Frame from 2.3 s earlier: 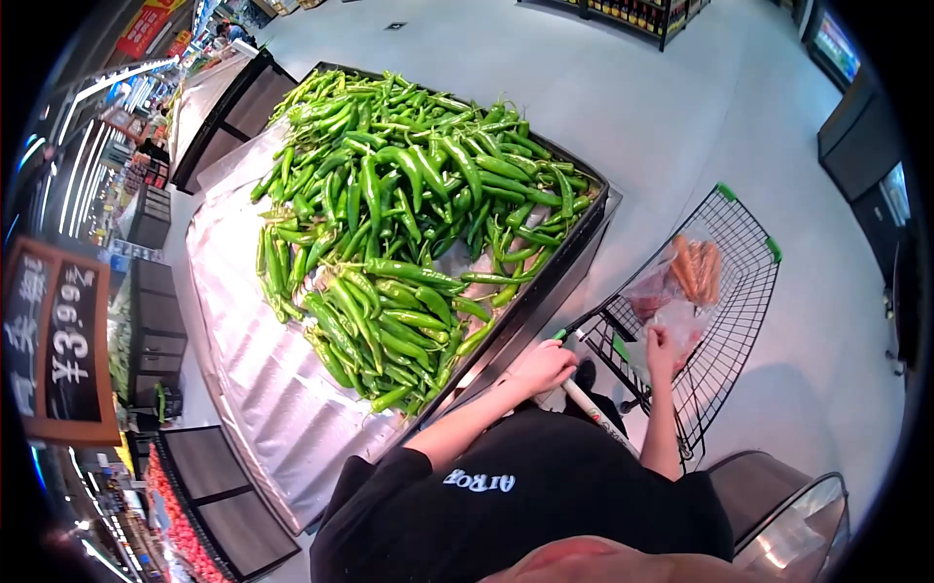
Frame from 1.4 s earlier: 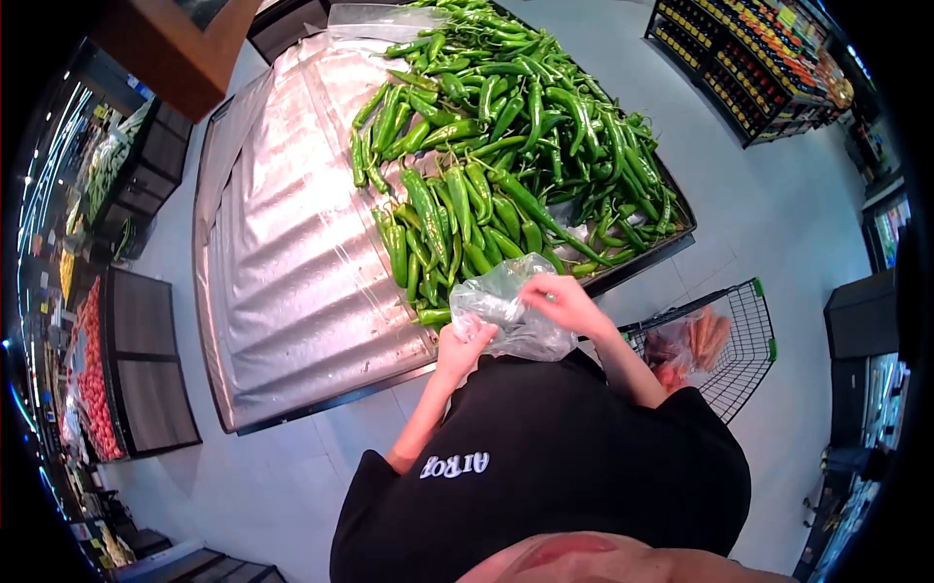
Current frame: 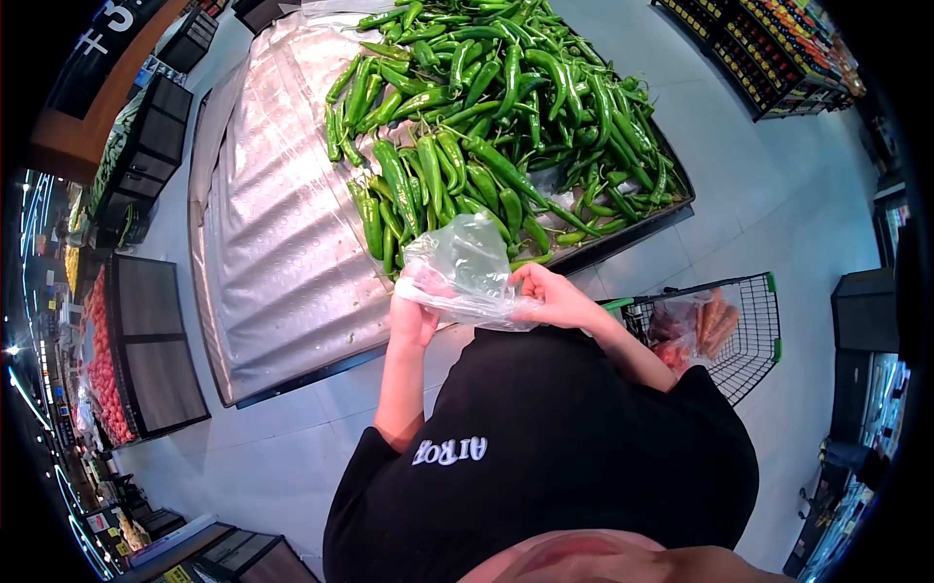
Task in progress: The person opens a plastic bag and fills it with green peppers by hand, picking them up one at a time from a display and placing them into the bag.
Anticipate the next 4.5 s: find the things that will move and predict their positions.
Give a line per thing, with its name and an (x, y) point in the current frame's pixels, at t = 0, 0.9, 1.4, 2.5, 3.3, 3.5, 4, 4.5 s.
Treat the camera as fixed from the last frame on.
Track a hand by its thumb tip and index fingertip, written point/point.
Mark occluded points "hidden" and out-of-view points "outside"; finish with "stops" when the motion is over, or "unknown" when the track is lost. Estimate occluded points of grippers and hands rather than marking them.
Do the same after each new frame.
clear plastic bag: (464, 274) (490, 273) (490, 291) (477, 303) (526, 238) (539, 239) (528, 248) (524, 252)
left hand: (414, 266)/(432, 260) (443, 275)/(434, 263) (422, 298)/(424, 270) (434, 291)/(425, 268) (500, 272)/(495, 271) (521, 265)/(511, 267) (513, 290)/(502, 280) (512, 290)/(502, 265)
right hand: (517, 312)/(511, 281) (543, 283)/(540, 263) (557, 275)/(548, 258) (524, 307)/(534, 284) (573, 210)/(573, 199) (580, 213)/(583, 197) (557, 234)/(554, 213) (563, 280)/(547, 251)

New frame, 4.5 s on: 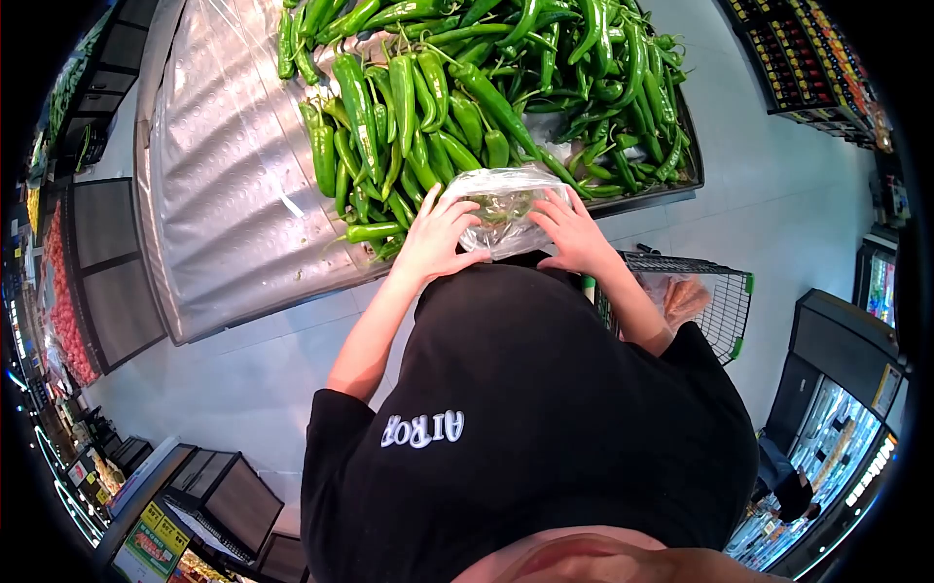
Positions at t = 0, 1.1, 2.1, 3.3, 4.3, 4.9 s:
clear plastic bag: (505, 211) (574, 154) (532, 191) (526, 196) (490, 212) (514, 211)
left hand: (484, 254)/(476, 223) (492, 105)/(520, 116) (486, 226)/(486, 212) (492, 229)/(492, 210) (465, 239)/(464, 230) (373, 251)/(386, 263)
right hand: (543, 249)/(532, 215) (642, 147)/(625, 132) (548, 225)/(563, 196) (511, 187)/(519, 185) (483, 170)/(491, 163) (362, 164)/(380, 136)

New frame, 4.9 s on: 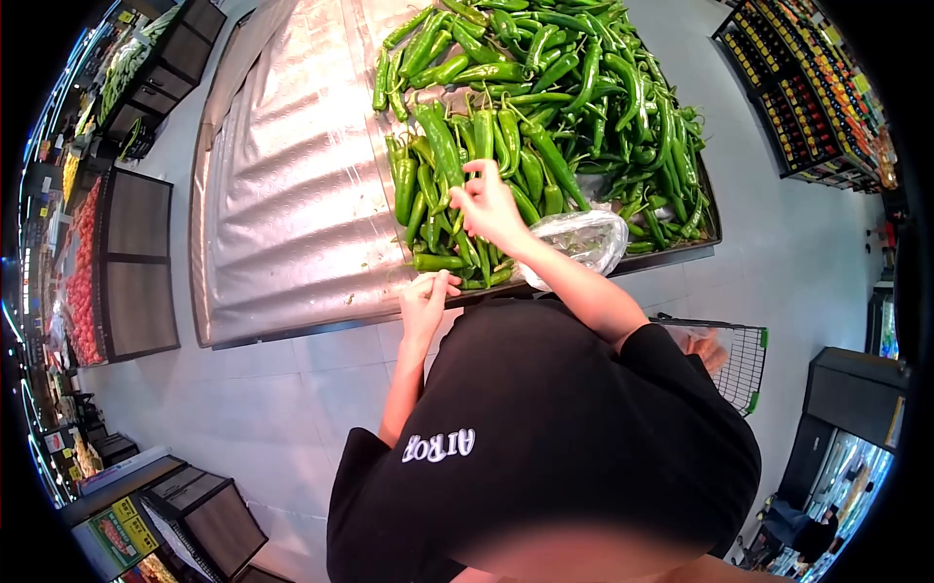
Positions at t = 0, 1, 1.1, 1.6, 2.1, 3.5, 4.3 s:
large green pepper: (442, 147) (504, 258) (504, 260) (511, 277) (540, 260) (583, 247) (583, 247)
left hand: (445, 273)/(453, 287) (459, 276)/(437, 237) (463, 280)/(443, 243) (470, 285)/(450, 249) (496, 271)/(489, 245) (528, 277)/(525, 255) (519, 282)/(522, 272)
right hand: (452, 191)/(468, 173) (586, 260)/(577, 242) (590, 256)/(580, 242) (586, 241)/(586, 276) (609, 226)/(590, 244) (601, 233)/(622, 219) (572, 205)/(585, 188)

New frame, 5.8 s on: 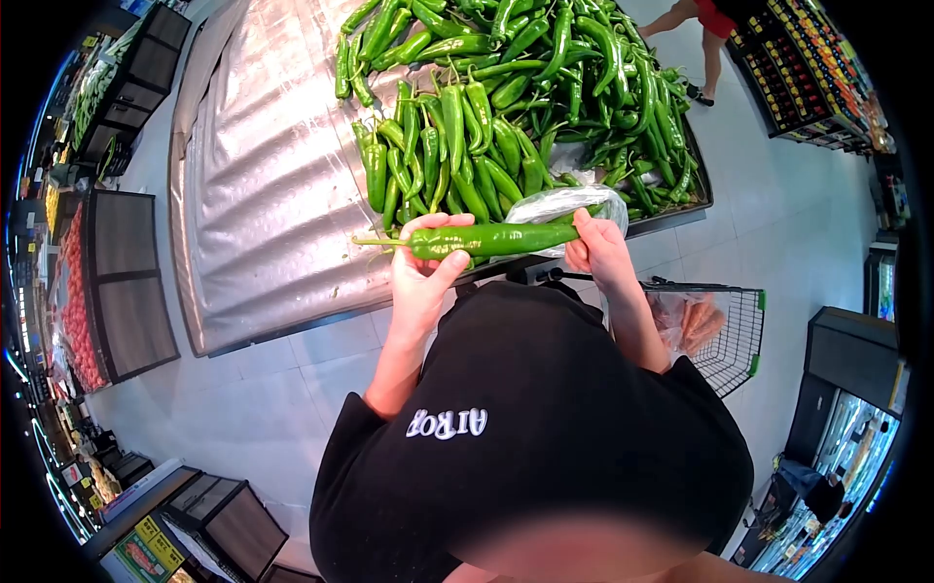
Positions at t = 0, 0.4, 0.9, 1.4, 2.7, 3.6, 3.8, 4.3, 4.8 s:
long green pepper: (493, 239) (473, 242) (505, 235) (613, 217) (567, 226) stops
short green pepper: (454, 122) (454, 122) (454, 122) (454, 122) (454, 122) (461, 107) (464, 190) (489, 245) (484, 238)
left hand: (463, 254)/(440, 216) (454, 249)/(417, 206) (470, 242)/(435, 200) (520, 257)/(515, 232) (501, 263)/(502, 249) (452, 268)/(452, 254) (438, 248)/(434, 225) (484, 258)/(467, 219) (455, 240)/(452, 214)
right hand: (578, 209)/(586, 257) (529, 226)/(556, 276) (592, 209)/(588, 274) (688, 203)/(669, 219) (531, 190)/(542, 192) (497, 123)/(493, 113) (513, 212)/(509, 202) (514, 265)/(513, 248) (545, 236)/(541, 252)

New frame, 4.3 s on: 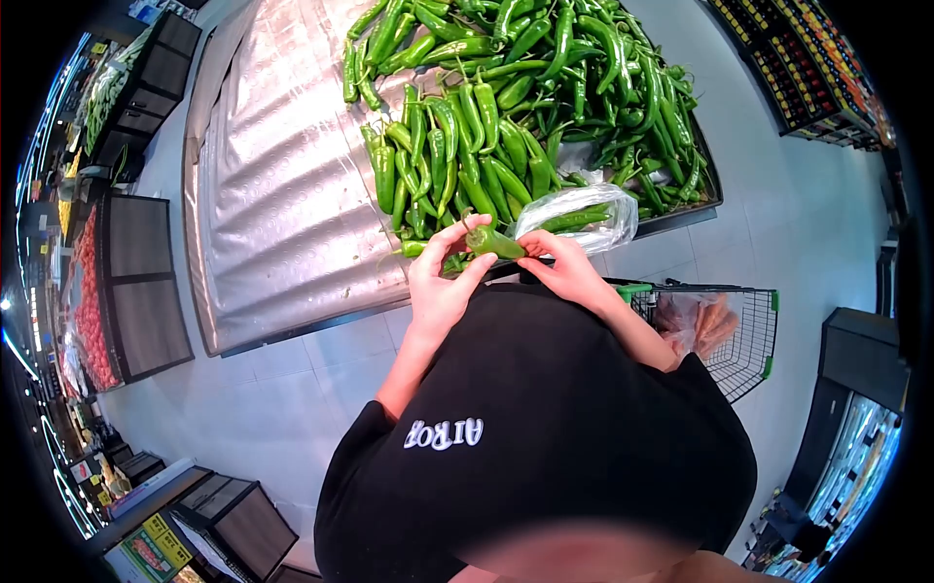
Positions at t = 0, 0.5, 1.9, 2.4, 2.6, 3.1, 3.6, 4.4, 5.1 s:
short green pepper: (495, 243) (488, 236) (622, 230) (558, 219) (557, 217) hidden hidden hidden hidden
thick green pepper: (476, 192) (476, 192) (476, 192) (476, 192) (476, 192) (476, 192) (476, 192) (473, 209) (472, 231)
left hand: (488, 255)/(471, 217) (459, 237)/(457, 212) (530, 251)/(518, 215) (527, 255)/(514, 215) (522, 252)/(513, 217) (506, 249)/(504, 232) (487, 255)/(483, 240) (462, 219)/(444, 195) (448, 238)/(423, 203)
right hand: (520, 263)/(519, 246) (549, 232)/(546, 249) (662, 205)/(666, 236) (581, 204)/(591, 211) (581, 208)/(588, 205) (532, 190)/(539, 183) (466, 177)/(459, 160) (542, 247)/(529, 236) (546, 246)/(542, 224)

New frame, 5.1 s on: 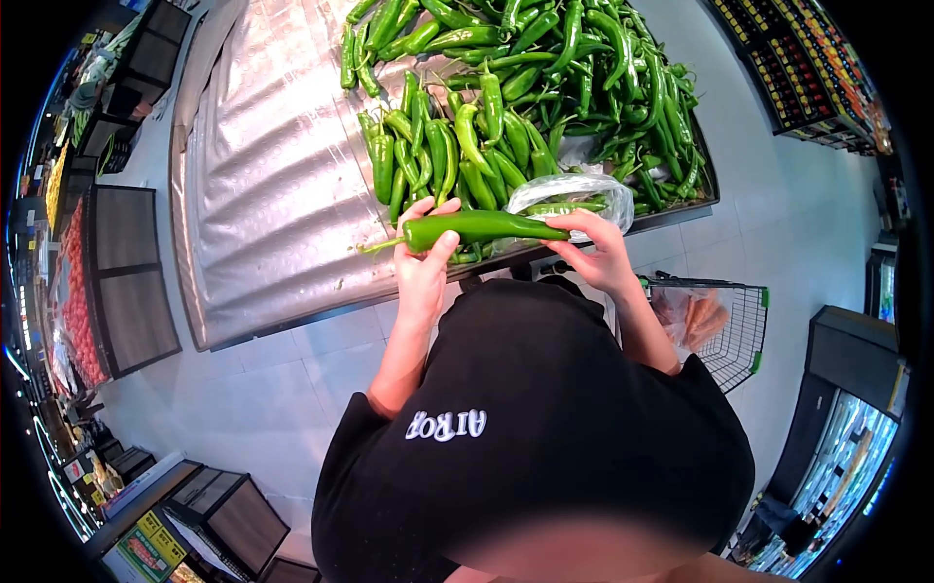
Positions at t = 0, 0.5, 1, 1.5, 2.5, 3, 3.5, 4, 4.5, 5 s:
clear plastic bag: (574, 203) (574, 203) (574, 203) (574, 203) (573, 214) (555, 211) (537, 202) (543, 203) (563, 202) (558, 202)
thick green pepper: (479, 226) (470, 238) (467, 235) (488, 219) (600, 171) (567, 203) (537, 198) (544, 197) hidden hidden
left hand: (455, 233)/(428, 196) (434, 244)/(410, 199) (417, 227)/(412, 199) (426, 208)/(423, 178) (529, 206)/(514, 175) (522, 215)/(518, 195) (500, 216)/(497, 181) (513, 225)/(497, 191) (506, 217)/(499, 202) (499, 217)/(496, 202)
right hand: (553, 243)/(550, 221) (528, 255)/(528, 231) (526, 251)/(524, 233) (551, 233)/(548, 211) (640, 165)/(622, 169) (599, 194)/(597, 197) (572, 190)/(569, 168) (576, 200)/(578, 179) (488, 182)/(497, 161) (471, 165)/(483, 162)

